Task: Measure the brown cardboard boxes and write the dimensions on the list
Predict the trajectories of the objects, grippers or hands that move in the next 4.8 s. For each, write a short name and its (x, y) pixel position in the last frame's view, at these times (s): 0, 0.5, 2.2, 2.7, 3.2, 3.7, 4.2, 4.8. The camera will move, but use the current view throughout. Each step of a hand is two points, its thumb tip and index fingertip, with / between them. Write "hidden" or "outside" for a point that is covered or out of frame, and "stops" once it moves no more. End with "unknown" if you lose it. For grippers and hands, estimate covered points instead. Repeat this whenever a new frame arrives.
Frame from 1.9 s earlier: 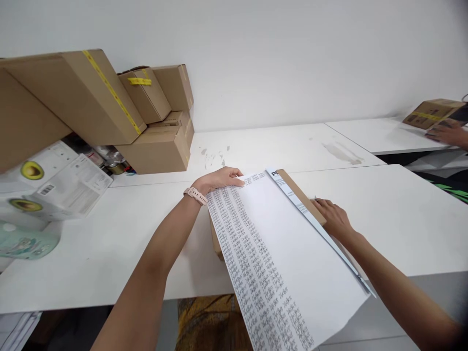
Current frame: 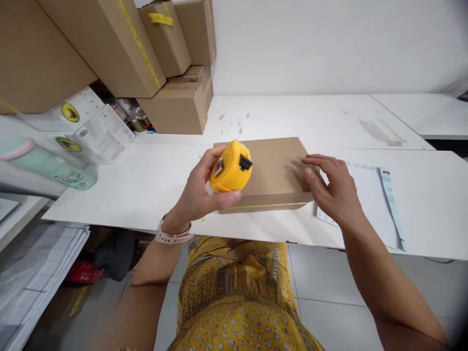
brown cardboard box with yellow tape: (267, 174) (255, 174) stops
yellow tape measure: (231, 168) (248, 179) (182, 162) (182, 162) (182, 163) (180, 163) (283, 239) (299, 254)
left hand: (244, 195)/(236, 152) (248, 194)/(257, 170) (178, 159)/(193, 166) (177, 160)/(194, 166) (177, 160)/(193, 166) (177, 167)/(195, 167) (306, 268)/(286, 228) (332, 273)/(302, 238)
right hand: (305, 169)/(299, 163) (282, 149)/(288, 173) (291, 153)/(292, 167) (294, 156)/(291, 168) (291, 152)/(290, 167) (301, 138)/(309, 158) (261, 121)/(266, 135) (254, 138)/(264, 144)

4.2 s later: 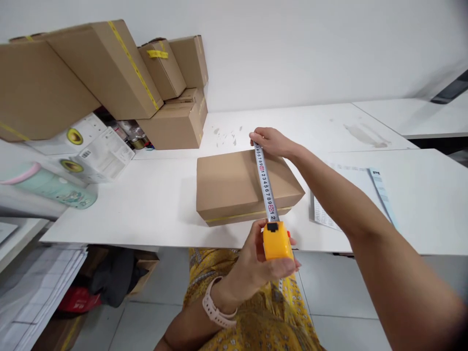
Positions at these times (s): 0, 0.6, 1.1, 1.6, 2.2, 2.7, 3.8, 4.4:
brown cardboard box with yellow tape: (245, 185) (245, 185) (245, 185) (256, 187) (260, 167) (259, 164) (255, 182) (251, 177)
yellow tape measure: (277, 244) (294, 255) (233, 265) (186, 221) (262, 248) (255, 247) (221, 260) (245, 284)
left hand: (299, 270)/(280, 233) (323, 272)/(297, 242) (244, 304)/(229, 234) (192, 228)/(184, 203) (273, 284)/(262, 226) (261, 279)/(258, 230) (231, 305)/(224, 235) (242, 322)/(250, 255)
right hand: (250, 135)/(256, 147) (246, 150)/(255, 155) (311, 127)/(293, 144) (294, 191)/(296, 168) (287, 138)/(281, 144) (285, 137)/(273, 133) (265, 172)/(272, 152) (344, 181)/(332, 169)

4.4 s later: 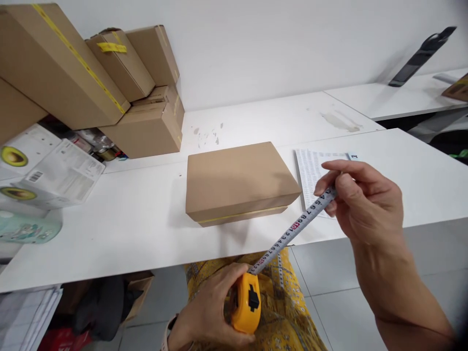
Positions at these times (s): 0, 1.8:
handwritten paper list: (314, 173) (342, 176)
yellow tape measure: (246, 302) (172, 225)
left hand: (248, 344)/(247, 264) (159, 214)/(128, 192)
right hand: (338, 177)/(323, 164) (331, 182)/(327, 147)

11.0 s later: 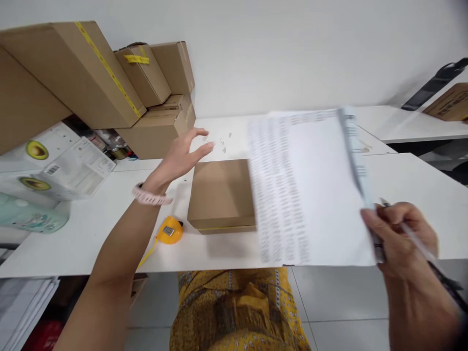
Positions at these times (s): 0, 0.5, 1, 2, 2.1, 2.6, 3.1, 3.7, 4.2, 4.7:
handwritten paper list: (311, 190) (320, 222) (307, 243) stops
black and clear pen: (420, 249) (344, 235) (299, 232) stops
yellow tape measure: (170, 231) (171, 232) (148, 247) (143, 193) (146, 190) (154, 190) (153, 191) (250, 282) (260, 293) (172, 283)
left hand: (213, 146)/(212, 137) (181, 236)/(172, 216) (145, 271)/(167, 215) (136, 184)/(158, 183) (143, 181)/(162, 181) (156, 182)/(172, 181) (154, 183)/(169, 180) (260, 290)/(260, 249) (270, 302)/(267, 258) (183, 296)/(170, 252)
right hand: (354, 212)/(384, 227) (341, 230)/(342, 226) (285, 246)/(275, 237) (292, 170)/(298, 186) (284, 170)/(294, 185) (270, 173)/(278, 188) (270, 173)/(282, 187) (230, 150)/(239, 158) (228, 161)/(240, 165) (295, 168)/(284, 169)

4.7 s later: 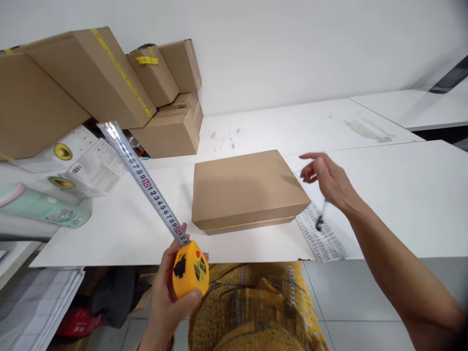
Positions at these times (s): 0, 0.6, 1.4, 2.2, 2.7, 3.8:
brown cardboard box with yellow tape: (246, 191) (250, 173) (242, 177) (241, 180) (240, 182) (231, 190)
yellow tape measure: (191, 271) (195, 227) (215, 245) (225, 258) (230, 263) (193, 249)
left hand: (202, 284)/(186, 242) (209, 235)/(198, 195) (213, 237)/(234, 224) (221, 251)/(238, 233) (229, 256)/(244, 237) (203, 254)/(187, 234)
right hand: (312, 157)/(298, 159) (279, 136)/(280, 146) (251, 132)/(243, 135) (246, 149)/(236, 148) (243, 149)/(235, 150) (280, 211)/(284, 180)

